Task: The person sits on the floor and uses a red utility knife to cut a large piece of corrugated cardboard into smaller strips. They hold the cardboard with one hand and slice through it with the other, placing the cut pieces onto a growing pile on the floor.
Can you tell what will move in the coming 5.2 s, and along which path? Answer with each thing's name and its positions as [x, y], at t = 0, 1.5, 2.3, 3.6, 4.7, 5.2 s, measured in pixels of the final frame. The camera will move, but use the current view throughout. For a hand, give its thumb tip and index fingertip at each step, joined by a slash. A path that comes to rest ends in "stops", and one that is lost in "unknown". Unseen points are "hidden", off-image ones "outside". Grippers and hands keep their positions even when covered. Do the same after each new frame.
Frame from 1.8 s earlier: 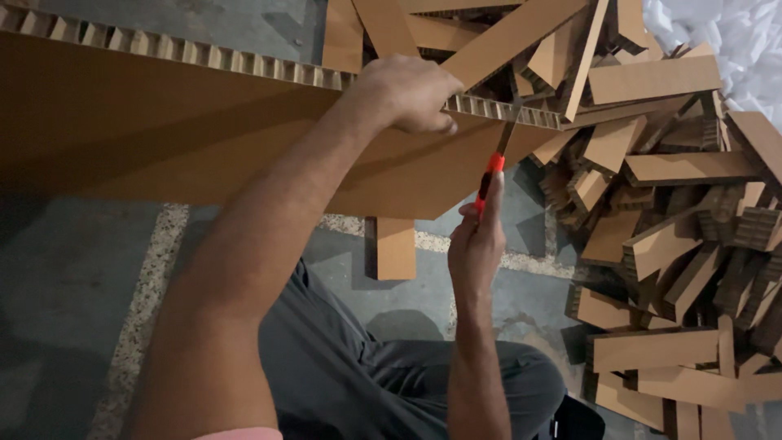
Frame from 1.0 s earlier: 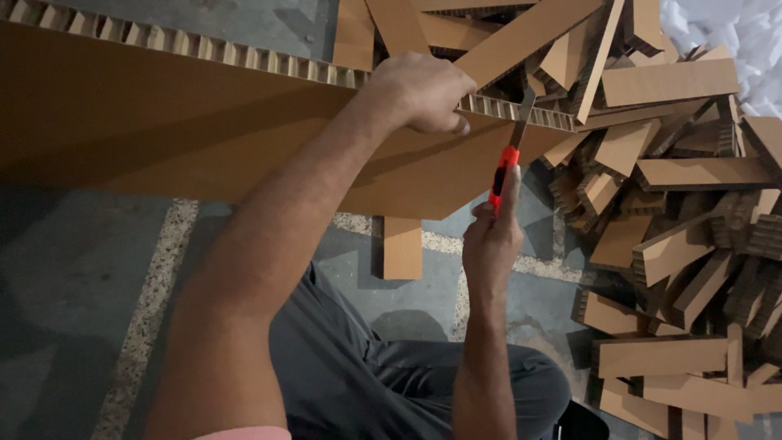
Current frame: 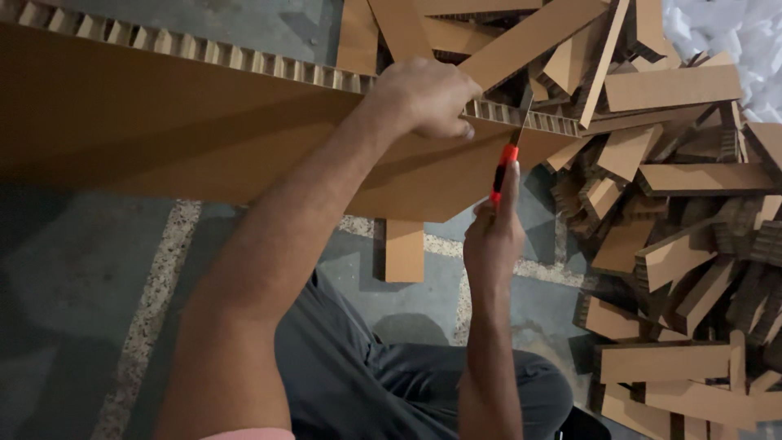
large honeycomb cardboard sheet: [244, 126] [241, 120] [245, 126] [226, 117] [234, 122] [239, 127]
red utility knife: [507, 163] [510, 249] [499, 169] [522, 226] [487, 175] [477, 167]
left hand: [466, 135]/[463, 102] [415, 139]/[400, 107] [453, 132]/[450, 98] [457, 129]/[447, 98] [445, 140]/[442, 107] [449, 137]/[440, 107]
right hand: [493, 206]/[520, 163] [487, 274]/[523, 246] [482, 210]/[511, 173] [494, 239]/[496, 231] [464, 214]/[498, 176] [456, 204]/[488, 164]

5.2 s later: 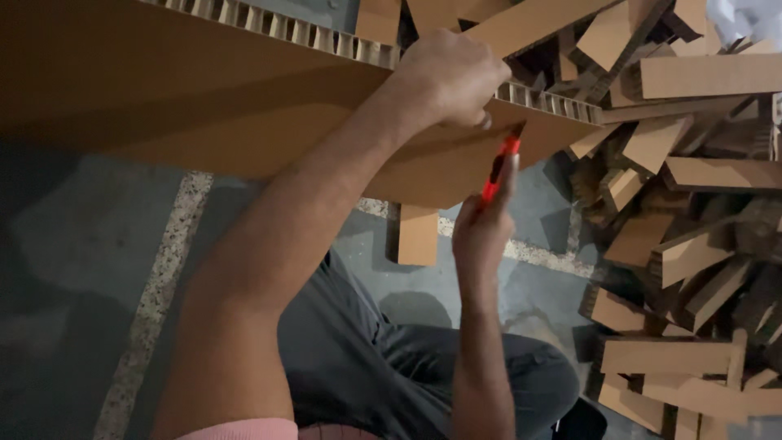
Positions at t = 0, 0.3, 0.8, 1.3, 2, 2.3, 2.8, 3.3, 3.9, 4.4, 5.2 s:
large honeycomb cardboard sheet: [257, 98] [248, 101] [225, 91] [233, 96] [229, 94] [230, 95] [223, 96] [237, 106] [242, 100] [248, 97] [245, 94]
red utility knife: [505, 159] [426, 223] [438, 235] [467, 247] [451, 247] [450, 245] [447, 240] [441, 242] [447, 240] [519, 214] [512, 159]
cardboard strip: hidden hidden [520, 138] outside hidden hidden hidden hidden hidden hidden hidden
left hand: [478, 124]/[472, 91] [479, 125]/[466, 89] [480, 125]/[475, 87] [478, 130]/[472, 92] [480, 127]/[472, 88] [480, 129]/[470, 89] [426, 126]/[421, 79] [451, 135]/[447, 92] [472, 129]/[466, 93] [476, 120]/[473, 84] [480, 116]/[481, 82]
right hand: [478, 196]/[518, 157] [418, 248]/[435, 215] [449, 244]/[445, 236] [449, 265]/[480, 246] [427, 265]/[460, 245] [425, 262]/[459, 244] [426, 257]/[454, 240] [419, 259]/[447, 241] [429, 256]/[454, 238] [488, 239]/[528, 219] [482, 195]/[521, 160]

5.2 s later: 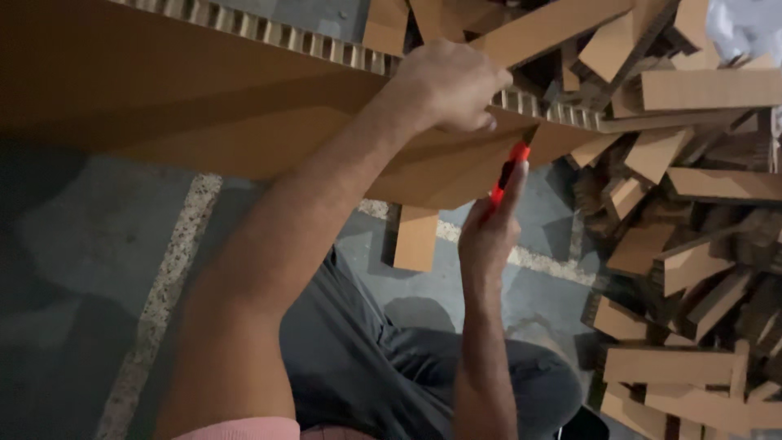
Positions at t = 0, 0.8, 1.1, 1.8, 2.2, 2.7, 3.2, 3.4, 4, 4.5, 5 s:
large honeycomb cardboard sheet: [257, 100] [242, 102] [244, 100] [253, 105] [251, 102] [252, 101] [245, 96] [235, 96] [227, 97] [255, 103] [257, 106]
red utility knife: [514, 165] [551, 234] [529, 261] [509, 187] [511, 171] [520, 146] [431, 217] [414, 231] [482, 233] [534, 272] [508, 179]
cardboard strip: hidden [678, 74] [636, 36] stops
cardboard strip: hidden hidden hidden hidden hidden hidden hidden [513, 162] [547, 74] [556, 47] outside
left hand: [483, 123]/[484, 89] [477, 133]/[472, 100] [409, 123]/[405, 83] [470, 128]/[465, 92] [473, 128]/[473, 87] [476, 123]/[472, 86] [479, 122]/[465, 91] [479, 118]/[470, 89] [471, 125]/[469, 89] [425, 120]/[415, 85] [465, 126]/[466, 94]
right hand: [485, 199]/[523, 166] [511, 244]/[535, 229] [505, 276]/[543, 256] [484, 222]/[521, 189] [487, 209]/[523, 172] [498, 188]/[535, 144] [423, 244]/[440, 212] [412, 258]/[419, 226] [477, 238]/[488, 224] [508, 284]/[545, 265] [480, 213]/[520, 178]

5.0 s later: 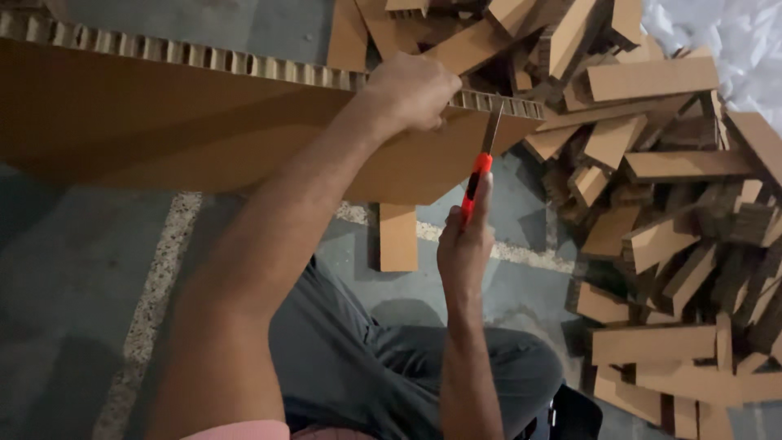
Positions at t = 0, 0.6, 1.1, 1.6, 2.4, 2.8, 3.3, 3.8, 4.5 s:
large honeycomb cardboard sheet: [238, 122] [240, 120] [249, 124] [239, 125] [211, 117] [213, 117] [211, 117] [215, 117] [222, 121]
red utility knife: [480, 175] [482, 157] [472, 159] [403, 237] [491, 246] [420, 256] [402, 259] stops
cardboard strip: hidden hidden hidden [476, 161] [624, 54] [619, 46] stops
right hand: [458, 210]/[492, 174] [464, 198]/[496, 157] [456, 195]/[484, 158] [402, 264]/[410, 229] [473, 257]/[494, 241] [407, 275]/[425, 255] [395, 288]/[422, 260] [409, 361]/[372, 356] [408, 404]/[377, 412]

